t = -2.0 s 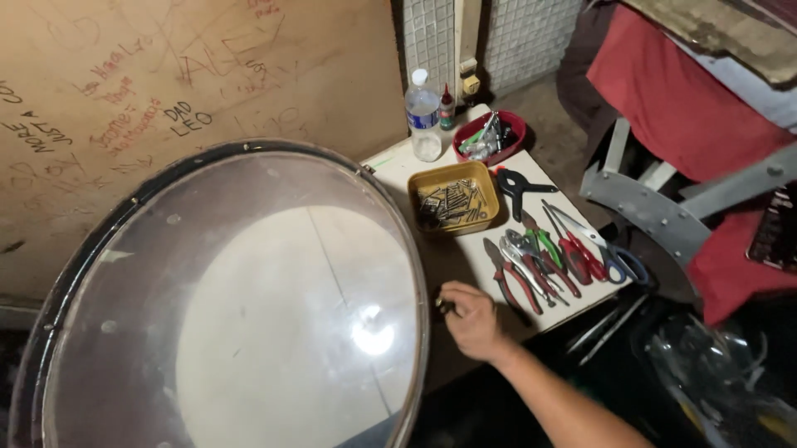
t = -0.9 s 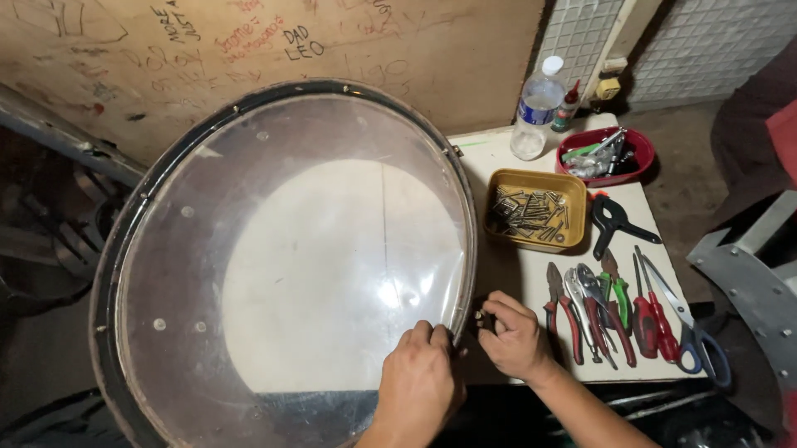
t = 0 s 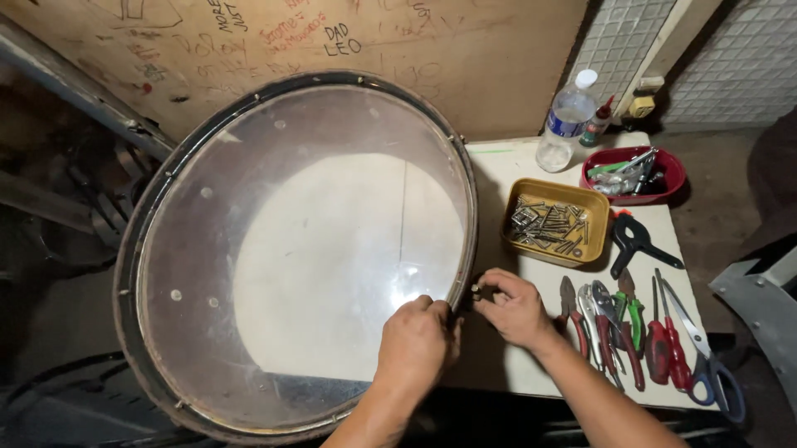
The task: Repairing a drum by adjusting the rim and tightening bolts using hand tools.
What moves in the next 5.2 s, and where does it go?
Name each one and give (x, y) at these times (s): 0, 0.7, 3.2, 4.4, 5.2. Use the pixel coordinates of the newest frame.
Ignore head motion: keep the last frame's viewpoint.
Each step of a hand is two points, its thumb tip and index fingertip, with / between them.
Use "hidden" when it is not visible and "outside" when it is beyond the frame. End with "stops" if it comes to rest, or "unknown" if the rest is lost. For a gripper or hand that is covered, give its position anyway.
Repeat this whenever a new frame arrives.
large drum with clear head and black rim: (296, 256) (307, 251) (322, 241) (294, 244) (299, 241)
metal tension bolt: (476, 290) (480, 272) (458, 269) stops
left hand: (453, 322)/(443, 324) (464, 298)/(446, 300) (51, 312)/(96, 293) (127, 293)/(135, 268) (114, 260)/(122, 243)
right hand: (480, 307)/(477, 294) (481, 285)/(485, 265) (496, 332)/(499, 317) (337, 371)/(328, 345) (337, 374)/(336, 341)

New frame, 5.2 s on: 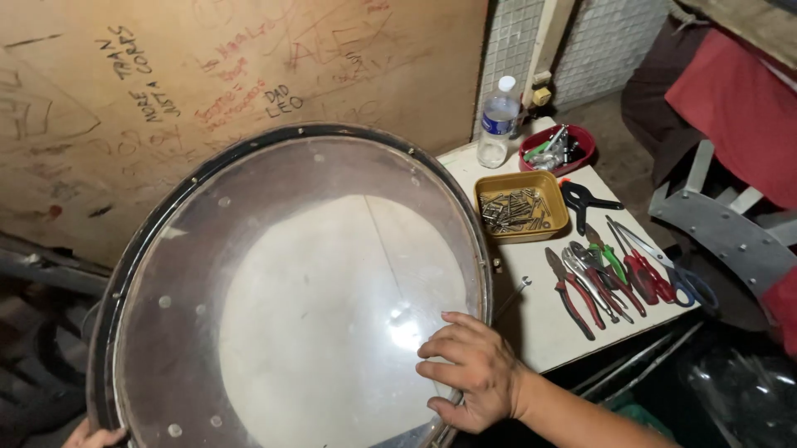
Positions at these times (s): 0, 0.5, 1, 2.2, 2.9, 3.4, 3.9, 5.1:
large drum with clear head and black rim: (290, 311) (280, 309) (281, 308) (291, 305) (285, 304) (287, 306) (277, 304) (277, 281)
right hand: (437, 405)/(421, 374) (422, 405)/(418, 374) (430, 377)/(419, 370) (485, 287)/(492, 265) (495, 279)/(488, 270) (495, 282)/(491, 272) (507, 276)/(509, 262) (498, 276)/(497, 267)

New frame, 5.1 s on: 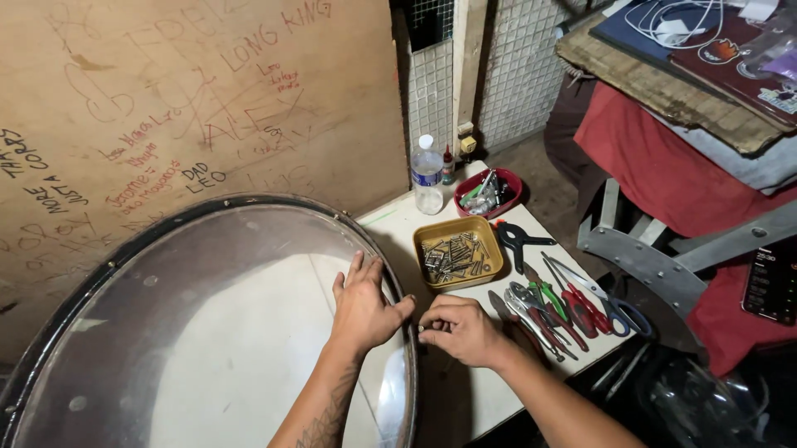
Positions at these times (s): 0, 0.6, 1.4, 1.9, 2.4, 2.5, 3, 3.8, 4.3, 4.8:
metal tension bolt: (422, 329) (423, 322) (496, 271) (464, 241) hidden hidden hidden hidden hidden hidden
right hand: (425, 338)/(423, 329) (427, 329)/(421, 323) (497, 278)/(498, 269) (467, 251)/(464, 248) (466, 250)/(457, 247) (464, 254)/(455, 254) (458, 263)/(441, 264) (457, 255)/(457, 260) (462, 242)/(452, 240) (478, 267)/(473, 266)

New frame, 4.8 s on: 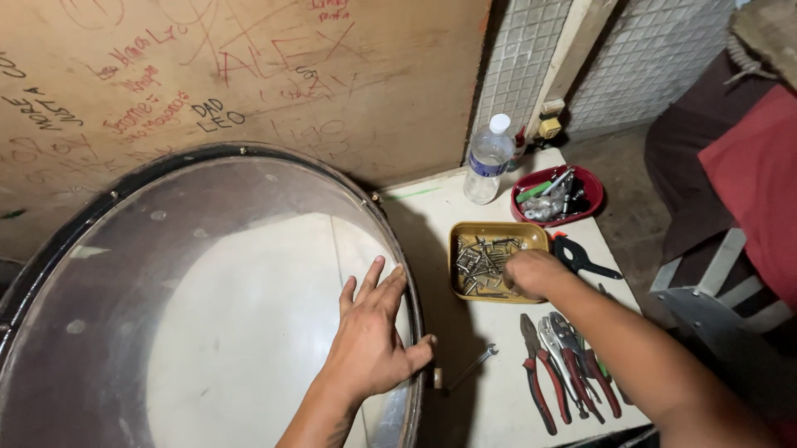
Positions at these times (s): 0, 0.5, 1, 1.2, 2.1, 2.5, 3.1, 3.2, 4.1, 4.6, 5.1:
large drum with clear head and black rim: (204, 333) (204, 333) (204, 333) (204, 333) (195, 358) (195, 360) (193, 359) (195, 360) (195, 358) stops
metal tension bolt: hidden (517, 261) (506, 288) (478, 351) (437, 396) (435, 396) (431, 398) (432, 394) (434, 386) (433, 388) (441, 363)
right hand: (520, 294)/(514, 291) (520, 255)/(508, 255) (508, 286)/(501, 271) (479, 353)/(478, 329) (445, 394)/(439, 391) (443, 395)/(441, 393) (441, 401)/(433, 402) (438, 398)/(431, 398) (446, 397)/(434, 394) (445, 397)/(432, 394) (452, 386)/(455, 364)

